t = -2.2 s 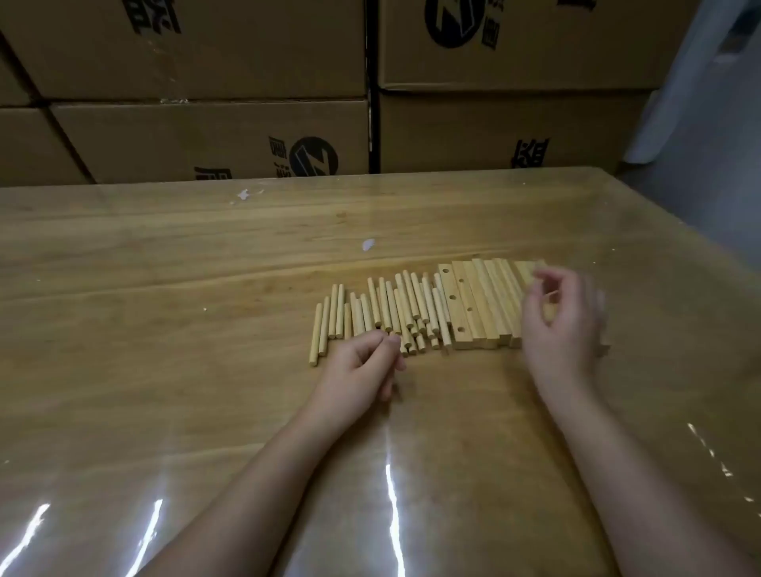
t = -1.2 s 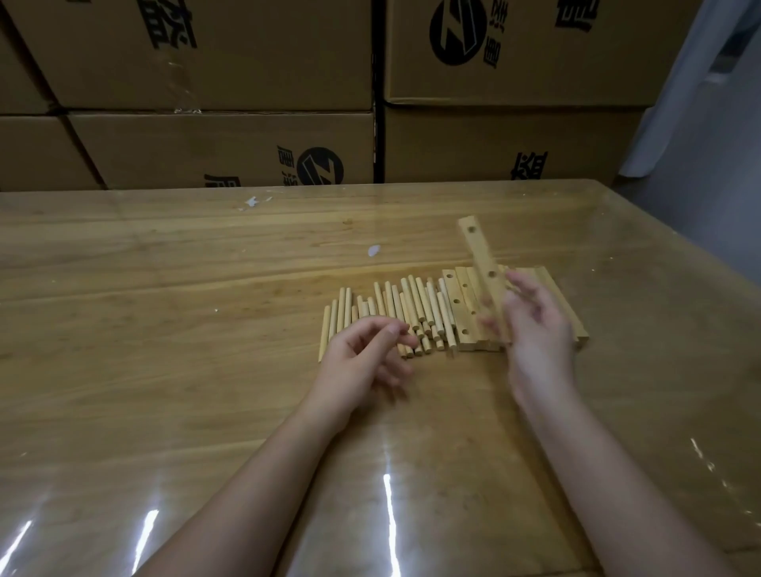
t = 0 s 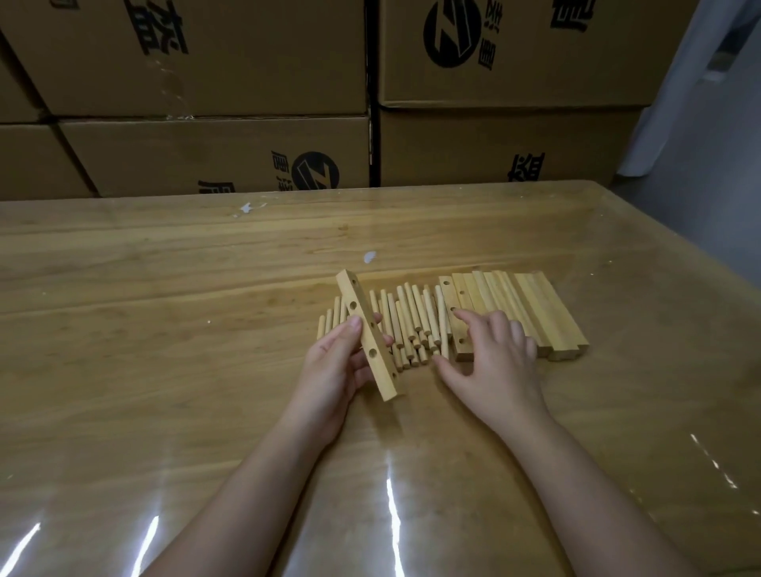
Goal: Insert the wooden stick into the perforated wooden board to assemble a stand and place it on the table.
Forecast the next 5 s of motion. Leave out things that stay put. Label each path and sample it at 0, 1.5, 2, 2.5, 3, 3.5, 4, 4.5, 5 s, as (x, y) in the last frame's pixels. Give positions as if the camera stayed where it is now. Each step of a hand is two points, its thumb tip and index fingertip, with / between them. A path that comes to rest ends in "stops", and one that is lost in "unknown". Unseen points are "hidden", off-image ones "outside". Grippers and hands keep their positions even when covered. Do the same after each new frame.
perforated wooden board: (367, 335) (387, 351) (395, 358) (386, 351) (370, 317) (372, 323) stops
round wooden stick: (442, 316) (440, 299) (433, 309) (433, 307) (417, 304) (423, 307) (420, 311) stops
left hand: (362, 318)/(388, 317) (380, 336)/(407, 342) (388, 343)/(413, 364) (384, 337)/(405, 349) (367, 321)/(375, 294) (363, 328)/(380, 302) (370, 329)/(375, 301) (367, 333)/(372, 303) (369, 335)/(375, 300)
right hand: (437, 352)/(457, 309) (465, 319)/(466, 303) (464, 319)/(456, 309) (453, 323)/(443, 308) (433, 311)/(418, 295) (434, 316)/(425, 300) (432, 318)/(422, 307) (431, 323)/(418, 318) (436, 319)/(421, 318)

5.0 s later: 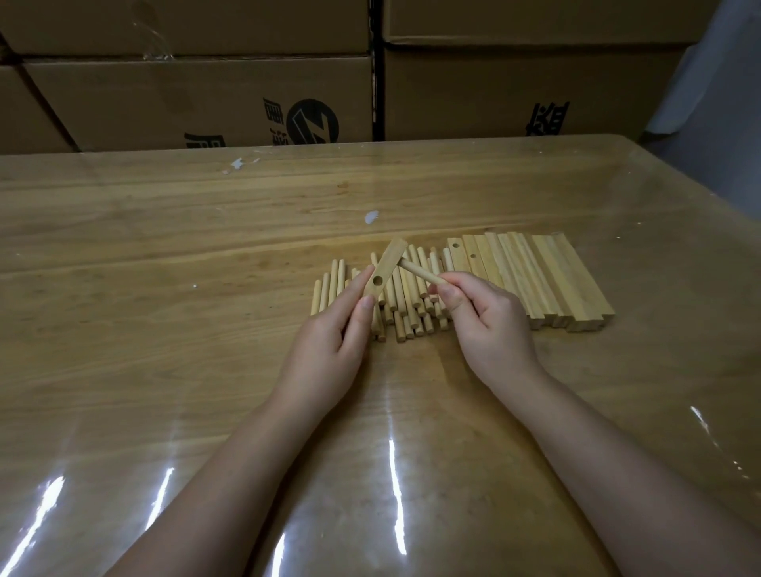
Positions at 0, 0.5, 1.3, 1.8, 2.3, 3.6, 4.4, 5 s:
perforated wooden board: (372, 292) (390, 308) (392, 313) (379, 299) (385, 304) (346, 292) (333, 288) (340, 290)
round wooden stick: (430, 277) (430, 286) (428, 295) (428, 284) (429, 286) (392, 222) (350, 199) (400, 219)
round wooden stick: hidden hidden hidden hidden hidden (450, 277) (444, 266) (392, 293)
left hand: (368, 301)/(375, 261) (406, 330)/(405, 267) (403, 331)/(407, 277) (389, 309)/(389, 263) (397, 318)/(396, 266) (336, 278)/(363, 272) (328, 278)/(365, 275) (340, 276)/(364, 291)
right hand: (444, 283)/(428, 283) (428, 291)/(428, 295) (429, 289)/(423, 319) (434, 294)/(436, 294) (432, 292)/(438, 304) (429, 299)/(444, 256) (455, 283)/(455, 258) (419, 303)/(404, 289)

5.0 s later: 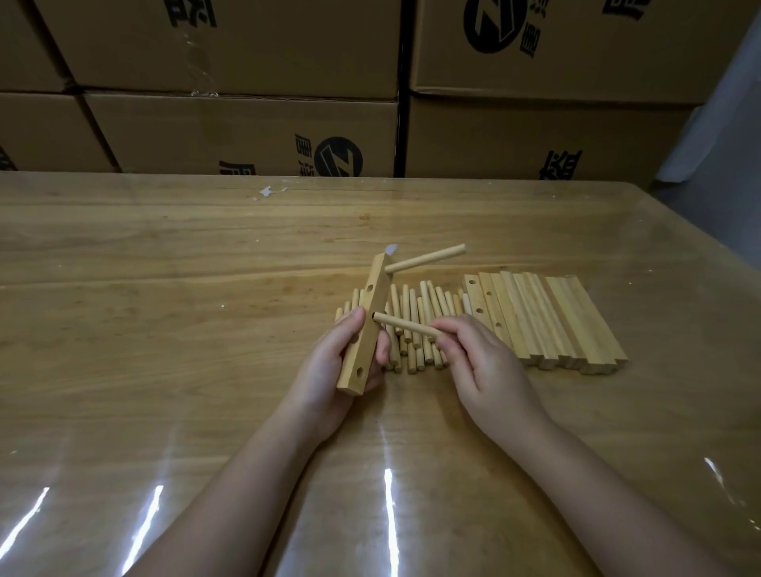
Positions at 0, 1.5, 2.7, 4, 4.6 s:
perforated wooden board: (365, 321) (390, 329) (392, 327) (384, 321) (385, 322)
round wooden stick: (426, 258) (448, 267) (435, 257) (398, 240) (401, 241)
round wooden stick: (414, 326) (439, 323) (445, 311) (419, 282) (419, 283)
left hand: (367, 308)/(388, 323) (393, 334)/(410, 322) (396, 333)/(411, 325) (383, 325)/(402, 312) (384, 325)/(400, 312)
right hand: (439, 338)/(425, 323) (459, 320)/(448, 308) (482, 313)/(480, 284) (432, 358)/(422, 324) (446, 349)/(445, 338)

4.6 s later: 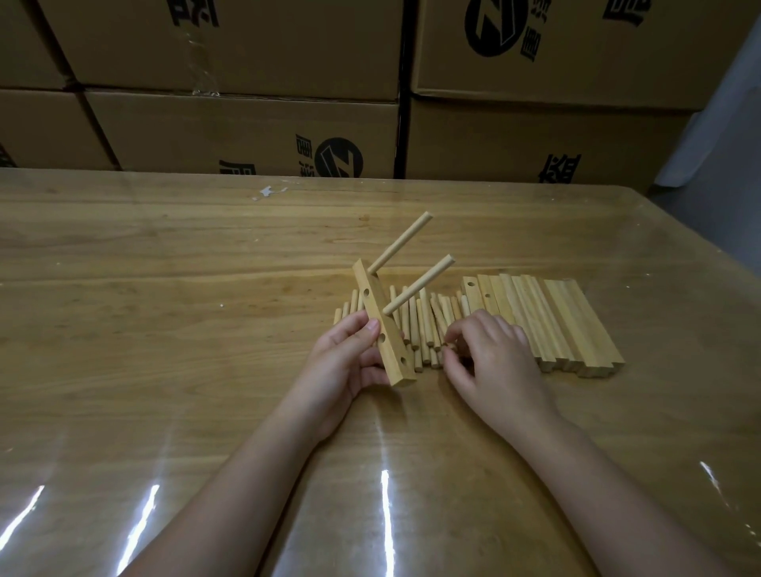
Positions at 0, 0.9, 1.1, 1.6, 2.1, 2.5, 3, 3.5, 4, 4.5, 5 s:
perforated wooden board: (384, 322) (360, 306) (357, 304) (354, 308) (358, 313) (360, 313) (366, 314) stops
round wooden stick: (401, 243) (334, 227) (321, 229) (339, 228) (352, 238) (360, 239) (374, 240) (377, 235) (368, 232) (373, 233) (378, 234)
round wooden stick: (419, 284) (367, 259) (358, 265) (388, 273) (396, 284) (400, 288) (410, 292) (411, 289) stops
round wooden stick: (457, 324) (439, 323) (437, 326) (437, 328) (443, 332) (444, 332) (445, 337) (446, 339) (445, 327) stops
left hand: (382, 326)/(399, 313) (362, 311)/(376, 298) (374, 317)/(374, 293) (377, 327)/(375, 302) (382, 335)/(379, 309) (383, 337)/(380, 308) (388, 342)/(386, 313) (387, 338)/(387, 309) stops
right hand: (444, 351)/(444, 340) (452, 319)/(446, 319) (451, 321)/(445, 319) (459, 317)/(447, 311) (457, 323)/(447, 320) (459, 323)/(448, 322) (459, 323)/(449, 324) (453, 326)/(442, 318) (454, 320)/(444, 296) (459, 322)/(454, 307) (457, 323)/(453, 311)

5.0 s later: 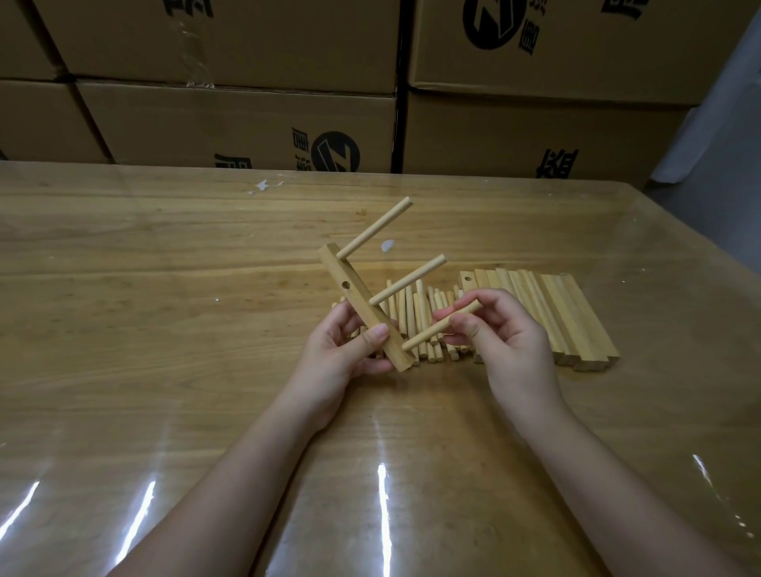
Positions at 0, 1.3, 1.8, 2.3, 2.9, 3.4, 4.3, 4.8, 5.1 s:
perforated wooden board: (367, 308) (370, 309) (371, 312) (369, 312) (366, 311) (364, 310) (386, 309) (405, 308) (408, 308)
round wooden stick: (375, 227) (372, 228) (376, 230) (374, 232) (369, 229) (365, 231) (336, 248) (354, 256) (359, 256)
round wooden stick: (408, 280) (407, 278) (407, 279) (406, 279) (405, 279) (403, 280) (394, 260) (412, 260) (420, 264)
round wooden stick: (441, 325) (441, 324) (441, 326) (440, 325) (442, 325) (442, 322) (453, 272) (469, 264) (474, 267)
left hand: (384, 330)/(383, 297) (384, 330)/(388, 301) (385, 332)/(391, 306) (387, 333)/(392, 307) (386, 333)/(384, 301) (387, 333)/(380, 302) (352, 301)/(363, 298) (355, 315)/(350, 288) (355, 316)/(352, 290)
right hand: (454, 317)/(450, 305) (448, 321)/(444, 296) (449, 321)/(447, 302) (448, 320)/(447, 300) (451, 318)/(451, 301) (446, 319)/(451, 287) (444, 323)/(450, 300) (464, 314)/(468, 297) (461, 317)/(463, 298)

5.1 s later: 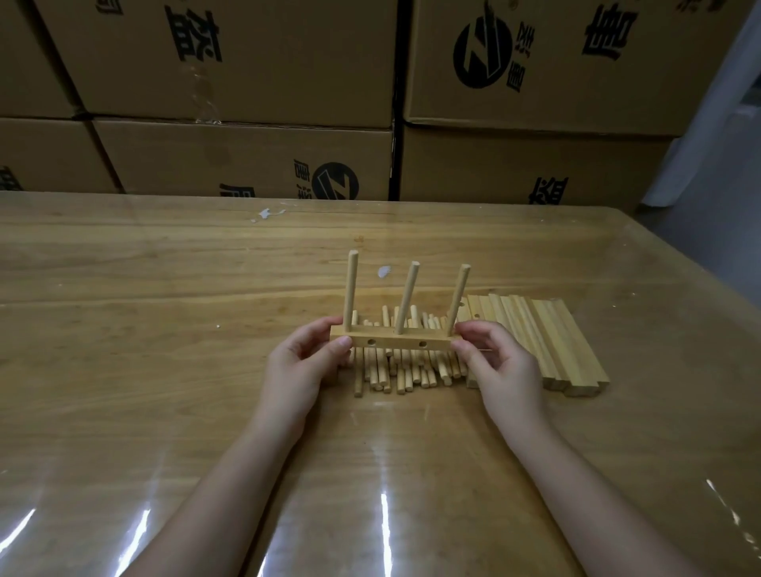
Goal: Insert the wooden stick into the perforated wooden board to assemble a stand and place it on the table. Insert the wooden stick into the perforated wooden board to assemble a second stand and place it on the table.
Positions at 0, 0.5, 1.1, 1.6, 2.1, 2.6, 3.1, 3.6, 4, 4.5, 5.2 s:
perforated wooden board: (397, 338) (333, 308) (342, 258) (363, 245) (375, 241) stops
round wooden stick: (350, 290) (280, 278) (312, 225) (332, 221) (346, 213) stops
round wooden stick: (407, 297) (326, 267) (346, 226) (364, 218) (375, 216) stops
round wooden stick: (458, 300) (371, 254) (375, 223) (394, 216) (407, 216) stops
perforated wooden board: (579, 341) (579, 341) (579, 341) (579, 341) (579, 341) (579, 341) (579, 341) (579, 341) (572, 330) (579, 326) (414, 346)
left hand: (349, 343)/(346, 318) (292, 328)/(282, 310) (311, 265)/(302, 255) (333, 249)/(324, 242) (345, 241)/(337, 231) (343, 244)/(329, 228) (369, 299)/(382, 295) (380, 354)/(396, 347) (322, 333)/(332, 324) (354, 332)/(364, 328) (397, 344)/(396, 334)
right hand: (453, 344)/(454, 326) (461, 339)/(458, 326) (462, 340)/(455, 338) (464, 339)/(450, 339) (464, 337)/(451, 336) (462, 338)/(450, 336) (457, 343)/(451, 343) (488, 329)/(479, 322) (577, 335)/(586, 316) (581, 339)/(578, 318) (428, 353)/(425, 339)

